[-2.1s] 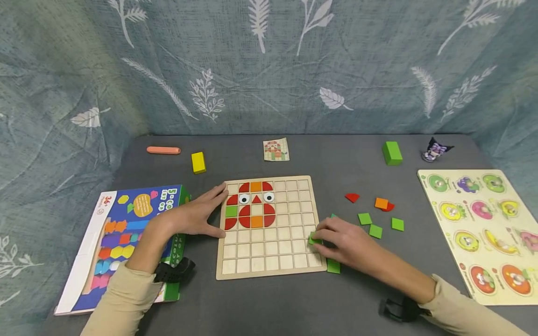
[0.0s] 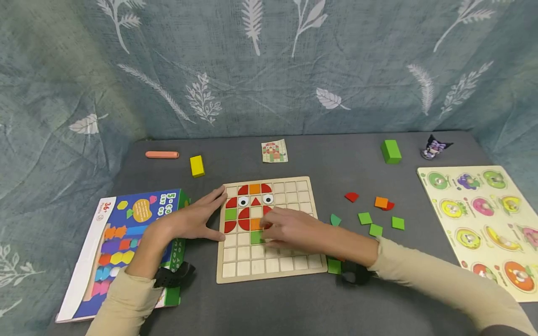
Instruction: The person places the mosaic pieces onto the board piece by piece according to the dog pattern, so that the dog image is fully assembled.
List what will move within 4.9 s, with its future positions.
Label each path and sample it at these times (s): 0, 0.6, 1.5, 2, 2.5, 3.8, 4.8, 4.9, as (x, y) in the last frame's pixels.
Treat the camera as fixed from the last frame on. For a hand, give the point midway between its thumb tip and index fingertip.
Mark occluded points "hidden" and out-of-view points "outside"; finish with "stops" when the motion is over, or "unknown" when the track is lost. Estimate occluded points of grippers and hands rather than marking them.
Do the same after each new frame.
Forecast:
green square tile: (334, 266) (334, 267) (339, 268) (340, 270) (299, 269) (255, 252) stops
right hand: (256, 242) (322, 273) (329, 271) (331, 274) (288, 269) (246, 253) (363, 233) (363, 235)

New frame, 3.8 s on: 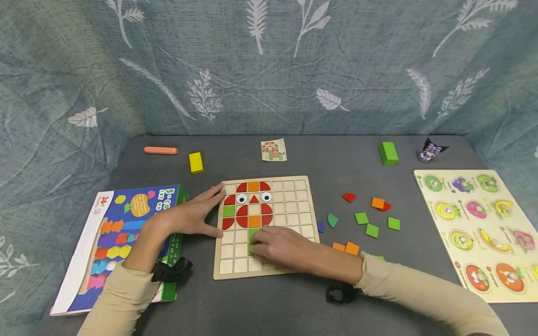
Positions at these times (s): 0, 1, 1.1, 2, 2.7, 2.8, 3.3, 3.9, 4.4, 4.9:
green square tile: (372, 231) (372, 231) (372, 230) (311, 252) (257, 263) stops
right hand: (244, 250) (360, 233) (360, 234) (301, 252) (247, 265) (246, 265) (247, 268) (364, 198) (361, 203) (362, 204)

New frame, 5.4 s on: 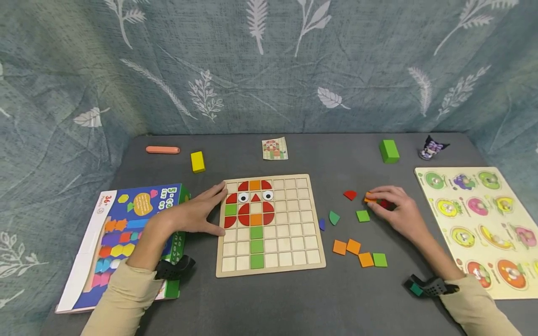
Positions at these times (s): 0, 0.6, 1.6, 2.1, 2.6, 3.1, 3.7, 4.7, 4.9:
orange square tile: (370, 198) (291, 224) (271, 234) stops
orange square tile: (366, 259) (366, 259) (366, 259) (366, 259) (366, 259) (366, 259) (367, 258) (293, 248) (275, 245)
right hand: (354, 202) (279, 226) (257, 235) (256, 235) (273, 232) (339, 252) (354, 262) (284, 250) (265, 247)

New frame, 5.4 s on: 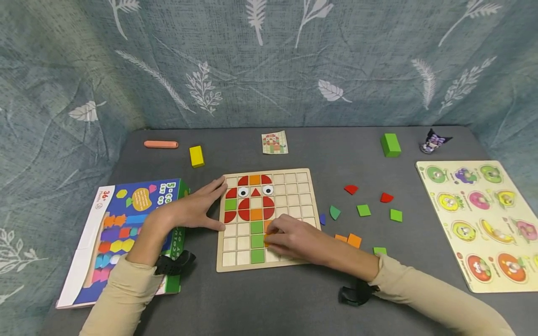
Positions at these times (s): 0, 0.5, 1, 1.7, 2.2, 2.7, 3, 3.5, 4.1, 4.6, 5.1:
orange square tile: (354, 241) (354, 241) (354, 241) (355, 241) (355, 238) (304, 231) (285, 227) stops
right hand: (257, 243) (261, 242) (334, 240) (345, 244) (346, 241) (297, 231) (275, 228) (271, 226) (306, 235) (330, 247) (328, 245)

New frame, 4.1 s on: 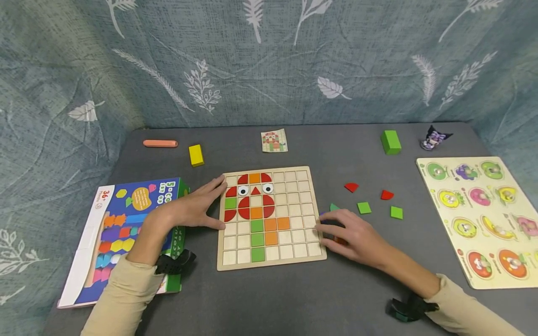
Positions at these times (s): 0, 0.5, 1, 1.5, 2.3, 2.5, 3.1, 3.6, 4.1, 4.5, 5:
orange square tile: (340, 240) (340, 240) (340, 239) (312, 243) (284, 237) stops
teal quarter-circle tile: (335, 207) (335, 207) (335, 207) (335, 207) (335, 207) (335, 207) (335, 207) (335, 211) (335, 212) (327, 214) (312, 218)
right hand: (306, 233) (330, 245) (328, 243) (303, 245) (273, 238) (274, 238) (323, 218) (323, 220) (319, 213) (312, 212) (296, 218)

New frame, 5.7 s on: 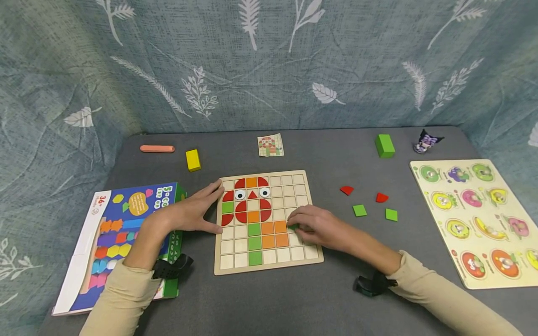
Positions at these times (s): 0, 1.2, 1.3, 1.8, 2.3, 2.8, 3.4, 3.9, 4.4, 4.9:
green square tile: (360, 210) (360, 210) (360, 210) (360, 210) (359, 210) (337, 221) (295, 239) stops
right hand: (281, 227) (282, 228) (289, 227) (347, 216) (348, 215) (324, 224) (287, 242) (286, 242) (297, 239) (367, 252)

